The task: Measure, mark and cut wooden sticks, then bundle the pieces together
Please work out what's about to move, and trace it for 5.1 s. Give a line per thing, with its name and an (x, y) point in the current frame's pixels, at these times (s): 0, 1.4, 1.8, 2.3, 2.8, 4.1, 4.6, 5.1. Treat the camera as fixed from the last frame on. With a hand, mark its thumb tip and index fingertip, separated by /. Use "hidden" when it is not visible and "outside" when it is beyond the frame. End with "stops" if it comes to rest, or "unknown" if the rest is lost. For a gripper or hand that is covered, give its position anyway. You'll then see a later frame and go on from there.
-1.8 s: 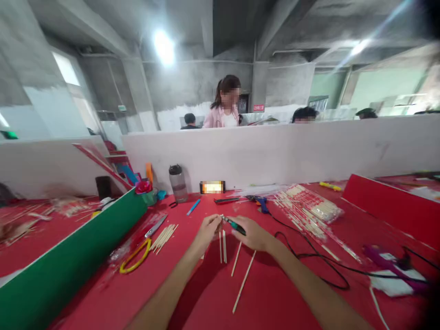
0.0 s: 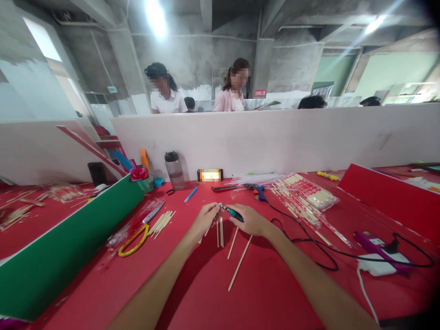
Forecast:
left hand: (222, 205)/(223, 213) (223, 204)/(225, 211) (224, 209)/(219, 207) (223, 207)/(219, 204) (222, 207)/(220, 203) stops

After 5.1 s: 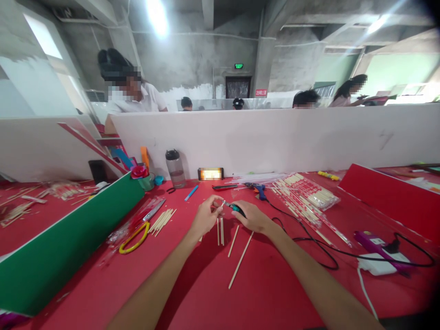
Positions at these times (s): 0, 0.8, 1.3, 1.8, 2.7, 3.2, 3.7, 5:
green-handled cutting pliers: (236, 208) (236, 209) (235, 209) (238, 208) (216, 231) (216, 231) (217, 225) (220, 221)
short wooden stick: (221, 206) (220, 206) (220, 207) (222, 194) (213, 201) (213, 202) (213, 199) (212, 195)
left hand: (224, 207)/(224, 202) (223, 208)/(224, 203) (221, 209)/(223, 202) (219, 201)/(222, 195) (215, 196)/(218, 199) stops
right hand: (234, 213)/(231, 207) (233, 213)/(230, 208) (232, 213)/(230, 209) (238, 196)/(236, 207) (222, 218)/(212, 230) (222, 218)/(212, 230) (221, 213)/(213, 224) (224, 209)/(217, 223)

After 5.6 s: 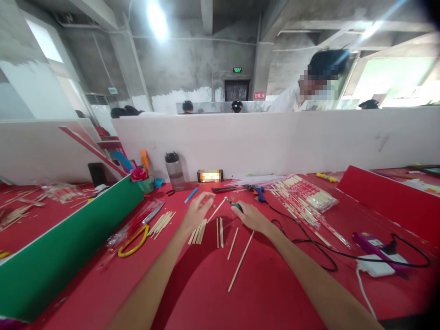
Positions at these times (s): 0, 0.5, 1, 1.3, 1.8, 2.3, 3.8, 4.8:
green-handled cutting pliers: (236, 206) (235, 203) (226, 216) (226, 219) (239, 208) (245, 209) (258, 209) (258, 209)
short wooden stick: (216, 211) (220, 200) (214, 198) (211, 198) (212, 201) (218, 205) (237, 218) (240, 244)
short wooden stick: (217, 233) (217, 233) (217, 233) (217, 233) (217, 233) (217, 233) (219, 223) (222, 225)
short wooden stick: (221, 233) (221, 233) (221, 233) (221, 233) (221, 233) (221, 233) (221, 223) (224, 224)
left hand: (212, 199)/(216, 198) (218, 205)/(220, 209) (213, 198)/(218, 198) (214, 199)/(219, 200) (213, 198)/(212, 200) (217, 203)/(215, 206) (217, 229)/(219, 225) (221, 229)/(217, 231)
right hand: (232, 207)/(237, 213) (234, 202)/(236, 211) (230, 202)/(225, 218) (229, 203)/(225, 219) (236, 198)/(234, 206) (244, 212)/(247, 206) (237, 202)/(236, 204) (230, 234)/(232, 229)

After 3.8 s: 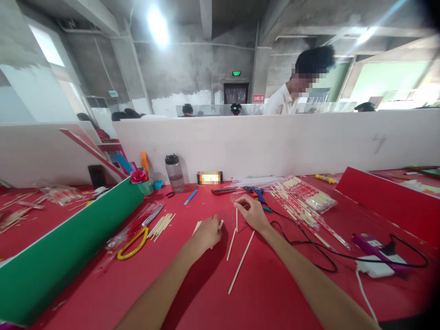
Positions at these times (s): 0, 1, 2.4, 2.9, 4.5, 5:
short wooden stick: (236, 220) (240, 246) (236, 230) (232, 223) (228, 221) (227, 222)
short wooden stick: (232, 245) (232, 245) (232, 245) (232, 245) (232, 245) (217, 247)
left hand: (217, 231)/(219, 227) (220, 231)/(217, 233) (228, 218)/(224, 215) (226, 219)/(224, 214) (225, 230)/(224, 220) (218, 237)/(216, 235)
right hand: (237, 204)/(236, 206) (230, 236)/(232, 231) (224, 216)/(226, 207) (228, 210)/(227, 210) (223, 220)/(222, 221) (223, 220)/(226, 226)

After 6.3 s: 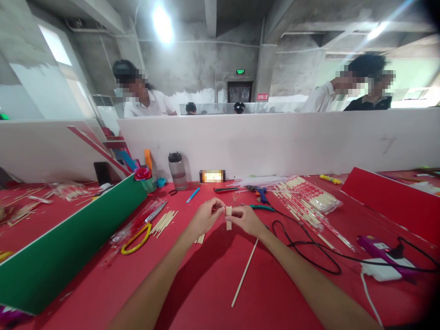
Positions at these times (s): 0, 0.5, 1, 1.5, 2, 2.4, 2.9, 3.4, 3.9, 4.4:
short wooden stick: (220, 211) (225, 218) (226, 219) (225, 220) (223, 226) stops
left hand: (223, 209)/(224, 210) (226, 212)/(225, 211) (227, 213)/(231, 208) (229, 215)/(232, 205) (231, 215)/(230, 205) (231, 215)/(230, 207) (231, 216)/(231, 208) (231, 215)/(231, 208) (229, 214)/(229, 210) (228, 214)/(226, 209)

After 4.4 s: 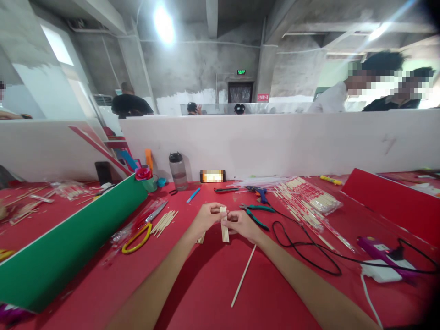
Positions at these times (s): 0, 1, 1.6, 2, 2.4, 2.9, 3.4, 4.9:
long wooden stick: (243, 275) (243, 275) (243, 276) (245, 279) (237, 263) (240, 222) (237, 214) (227, 209)
short wooden stick: (227, 225) (224, 229) (224, 236) stops
short wooden stick: (224, 225) (222, 229) (219, 237) stops
short wooden stick: (225, 225) (223, 229) (223, 236) stops
short wooden stick: (222, 225) (220, 229) (217, 237) (213, 238) stops
left hand: (228, 213)/(227, 209) (229, 219)/(224, 215) (221, 221)/(222, 219) (220, 220)/(220, 218) (217, 219)/(217, 214) (217, 217)/(218, 211) (217, 213)/(226, 208) (228, 213)/(224, 201)
right hand: (223, 224)/(223, 224) (222, 228)/(228, 224) (248, 265)/(243, 259) (252, 269)/(247, 268) (243, 251)/(241, 256) (234, 220)/(231, 220) (232, 212)/(230, 203) (229, 217)/(227, 217)

